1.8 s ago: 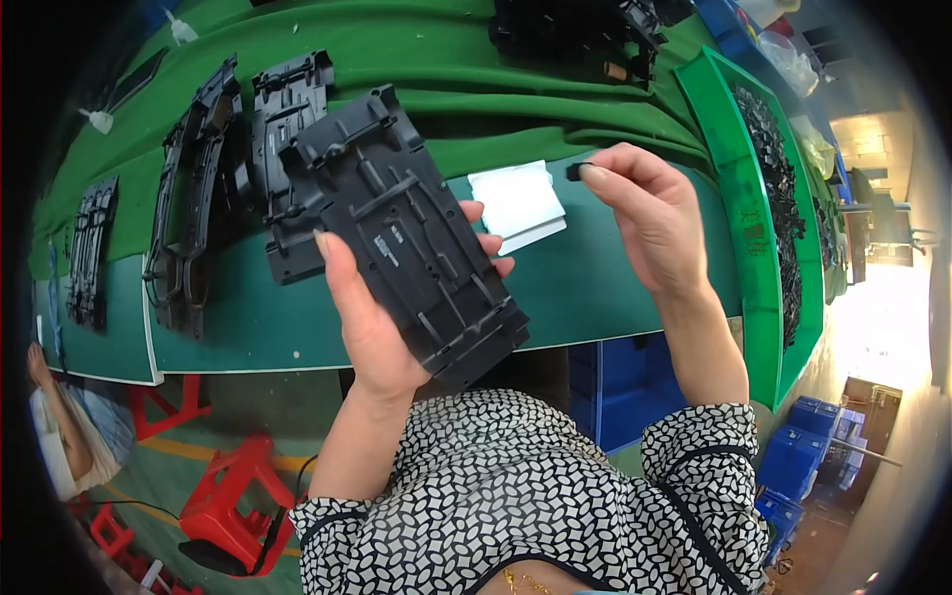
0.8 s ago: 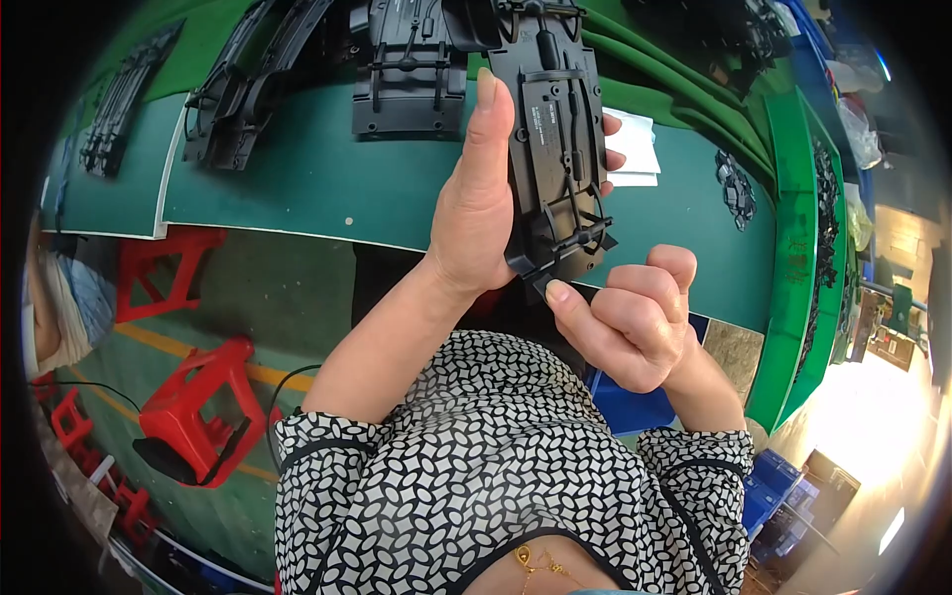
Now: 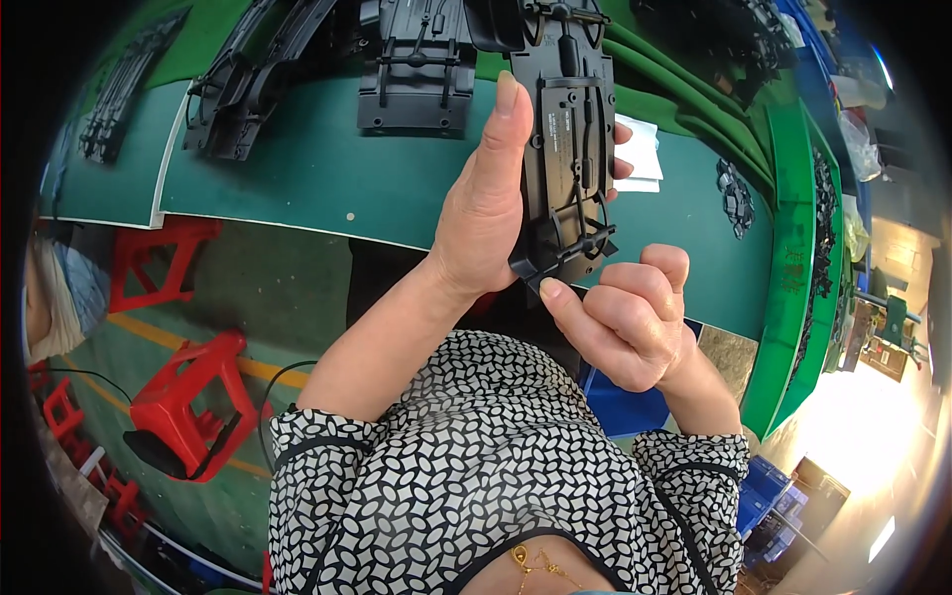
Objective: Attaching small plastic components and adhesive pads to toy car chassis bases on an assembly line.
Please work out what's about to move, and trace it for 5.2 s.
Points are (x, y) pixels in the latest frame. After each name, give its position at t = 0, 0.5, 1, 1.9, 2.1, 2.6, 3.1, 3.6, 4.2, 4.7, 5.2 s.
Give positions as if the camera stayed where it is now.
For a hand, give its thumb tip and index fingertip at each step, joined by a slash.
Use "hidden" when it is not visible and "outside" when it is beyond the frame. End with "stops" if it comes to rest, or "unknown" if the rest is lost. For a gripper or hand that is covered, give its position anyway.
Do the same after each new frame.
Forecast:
black toy car chassis: (566, 144) (571, 144) (574, 143) (514, 144) (513, 142) outside outside stops
black toy car chassis: (418, 59) (418, 59) (418, 59) (418, 59) (418, 59) (418, 59) (418, 59) (433, 29) (536, 134) (468, 140) (459, 144)

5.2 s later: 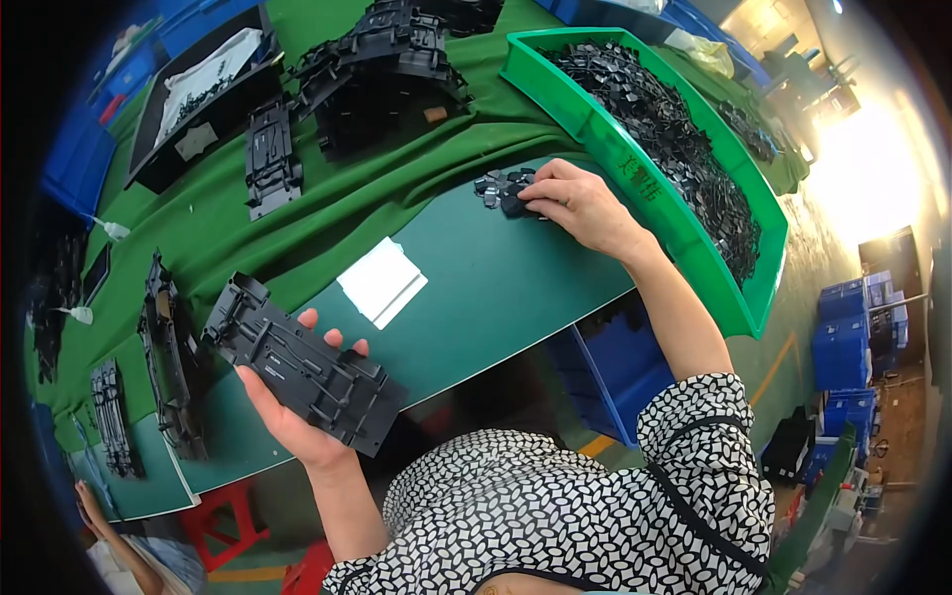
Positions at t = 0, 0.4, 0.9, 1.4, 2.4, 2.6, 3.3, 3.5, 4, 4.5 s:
black toy car chassis: (302, 364) (302, 364) (294, 364) (282, 365) (274, 364) (274, 363) (277, 363) (277, 363) (276, 364) hidden
small black plastic flap: (516, 202) (497, 221) (447, 238) (384, 255) (380, 263) (379, 263) (380, 268) (375, 269) (381, 266) (385, 270)
left hand: (239, 375)/(274, 313) (240, 373)/(283, 312) (243, 370)/(298, 308) (245, 370)/(303, 308) (243, 371)/(312, 311) (241, 372)/(309, 309) (242, 371)/(317, 310) unknown
right hand: (539, 205)/(526, 193) (508, 226)/(497, 223) (454, 243)/(442, 214) (396, 249)/(388, 241) (395, 257)/(388, 249) (396, 258)/(389, 250) (394, 262)/(390, 254) (388, 261)/(385, 253) (395, 259)/(395, 251) (400, 260)/(396, 253)

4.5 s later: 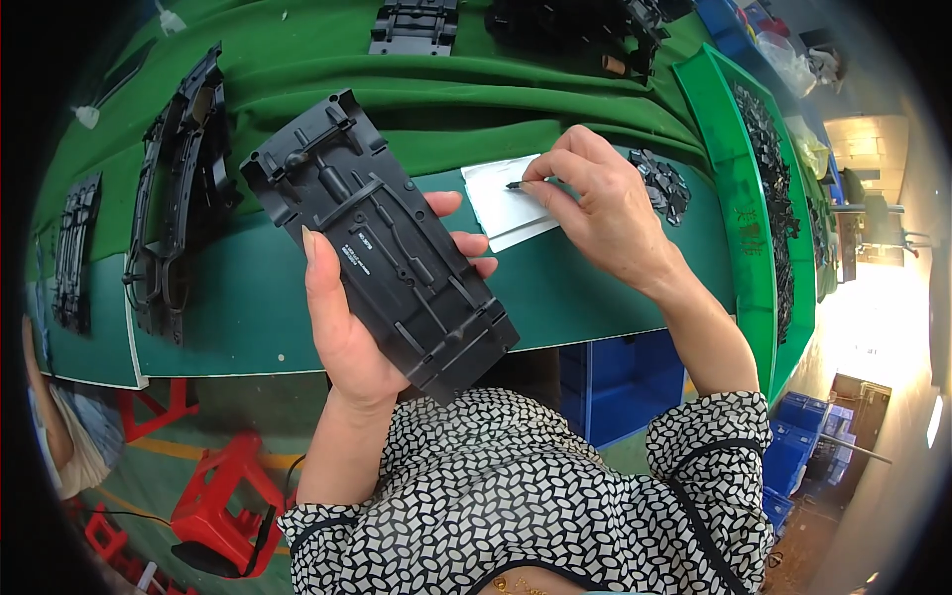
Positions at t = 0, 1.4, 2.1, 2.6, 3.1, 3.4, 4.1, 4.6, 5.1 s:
black toy car chassis: hidden (383, 251) (382, 247) (379, 252) (380, 248) (374, 251) (383, 294) (379, 303) (377, 300)
small black plastic flap: (515, 186) (524, 178) (520, 322) (511, 324) (505, 319) (501, 316) (509, 338) stops
right hand: (540, 185)/(538, 175) (548, 184)/(550, 175) (552, 340)/(553, 342) (543, 344)/(533, 339) (528, 337)/(529, 342) (536, 359)/(534, 350) (518, 351)/(515, 362) (516, 350)/(509, 373) (515, 347)/(508, 373)

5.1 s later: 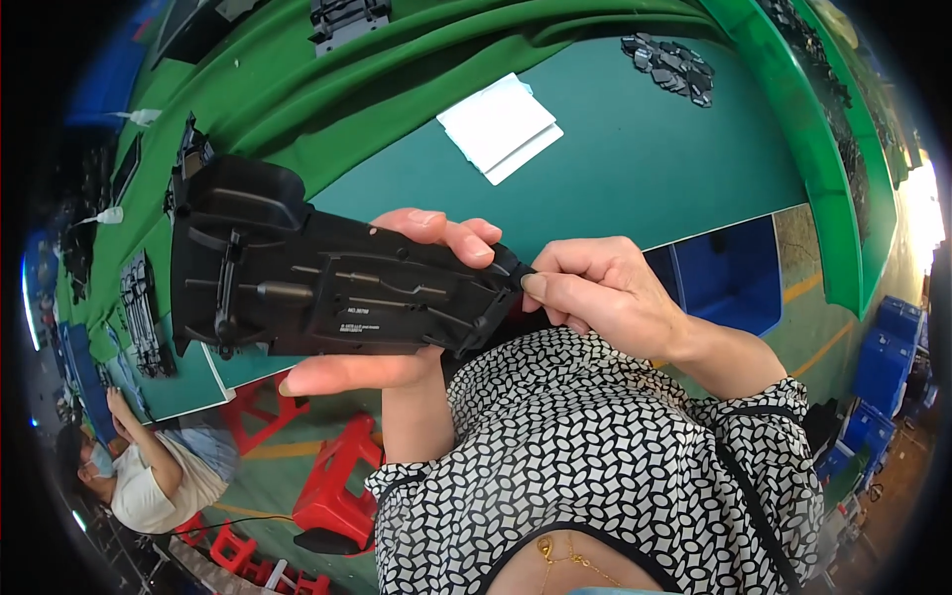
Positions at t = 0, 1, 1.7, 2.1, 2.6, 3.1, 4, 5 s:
black toy car chassis: (342, 278) (351, 286) (345, 285) (342, 278) (343, 278) (349, 273) (357, 263) (360, 235)
left hand: (290, 401)/(344, 219) (292, 404)/(337, 223) (295, 408)/(372, 230) (284, 398)/(396, 215) (278, 394)/(398, 207) (286, 395)/(390, 212) (290, 386)/(406, 201) (266, 273)/(316, 174)
right hand: (534, 284)/(539, 313) (527, 282)/(536, 314) (532, 278)/(535, 310) (532, 275)/(534, 307) (529, 276)/(536, 310) (524, 275)/(531, 309) (537, 272)/(538, 302) (716, 125)/(712, 117)

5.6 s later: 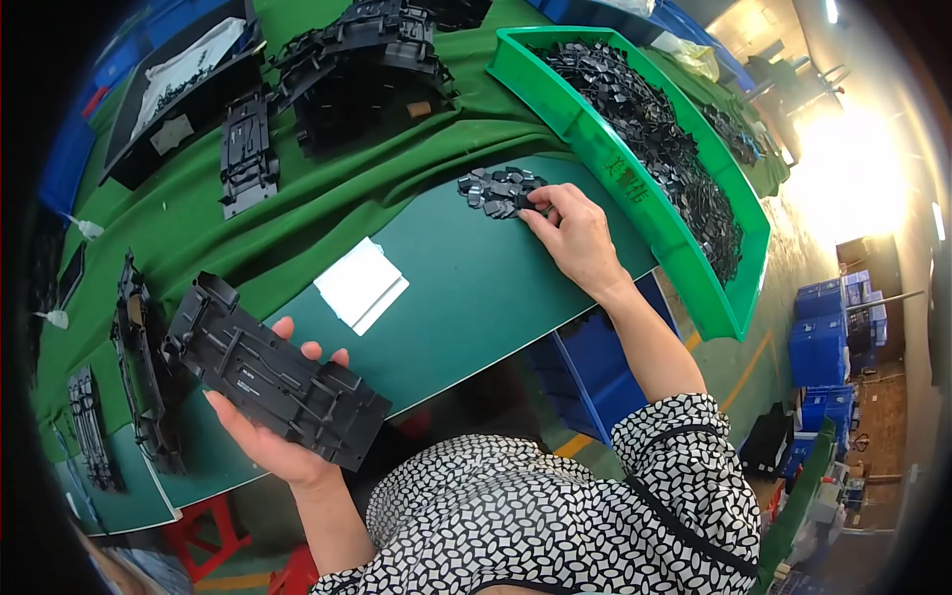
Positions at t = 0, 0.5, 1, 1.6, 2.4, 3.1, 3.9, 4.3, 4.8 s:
small black plastic flap: (528, 204) (529, 208) (409, 261) (368, 256) (365, 255) (369, 255) (385, 384) (368, 442) (365, 435)
left hand: (209, 401)/(243, 323) (217, 382)/(263, 300) (215, 393)/(268, 310) (219, 390)/(284, 307) (218, 390)/(282, 307) (216, 388)/(281, 305) (207, 392)/(273, 294) stops
right hand: (530, 215)/(536, 199) (542, 208)/(530, 202) (426, 262)/(413, 254) (384, 253)/(377, 246) (381, 252)/(376, 246) (384, 253)/(381, 245) (403, 374)/(370, 375) (407, 436)/(370, 443) (405, 431)/(370, 436)

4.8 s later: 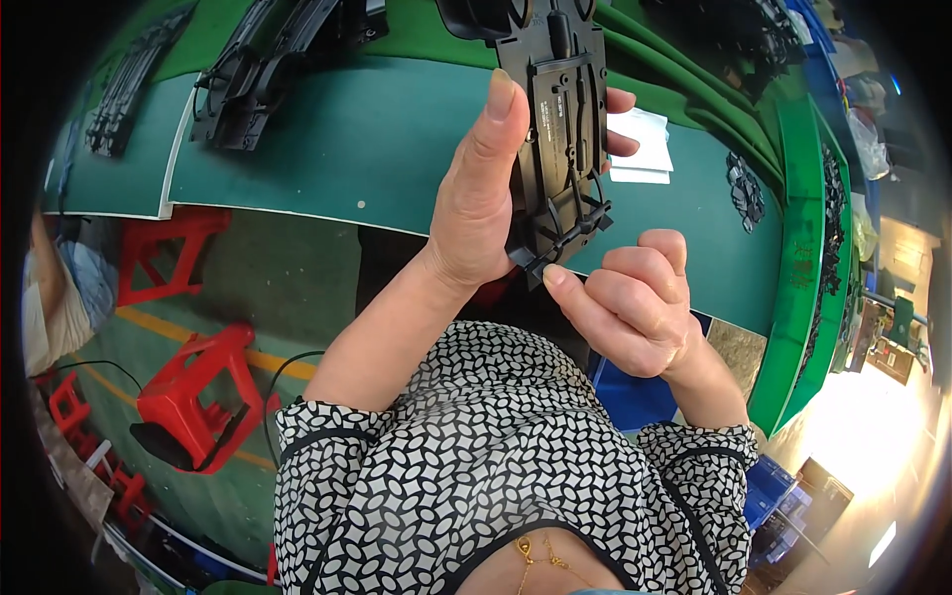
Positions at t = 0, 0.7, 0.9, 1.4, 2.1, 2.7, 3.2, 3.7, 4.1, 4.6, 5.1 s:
black toy car chassis: (562, 126) (555, 136) (551, 132) (545, 128) (659, 125) (596, 111) (623, 105) (728, 111) outside hidden hidden
black toy car chassis: (283, 67) (283, 67) (283, 67) (283, 67) (283, 67) (283, 67) (283, 67) (283, 67) (283, 67) (327, 35) outside
left hand: (471, 70)/(594, 73) (485, 76)/(602, 79) (497, 78)/(605, 88) (476, 78)/(597, 80) (518, 190)/(595, 77) (530, 199)/(628, 118) (544, 191)/(636, 112) (447, 96)/(588, 114) (454, 78)/(535, 57) (485, 88)/(551, 68) (506, 86)/(572, 80)
right hand: (574, 298)/(561, 277) (574, 302)/(558, 279) (571, 302)/(555, 277) (571, 301)/(551, 271) (551, 283)/(536, 307) (542, 275)/(532, 303) (546, 271)/(534, 297) (608, 229)/(593, 226) outside outside outside

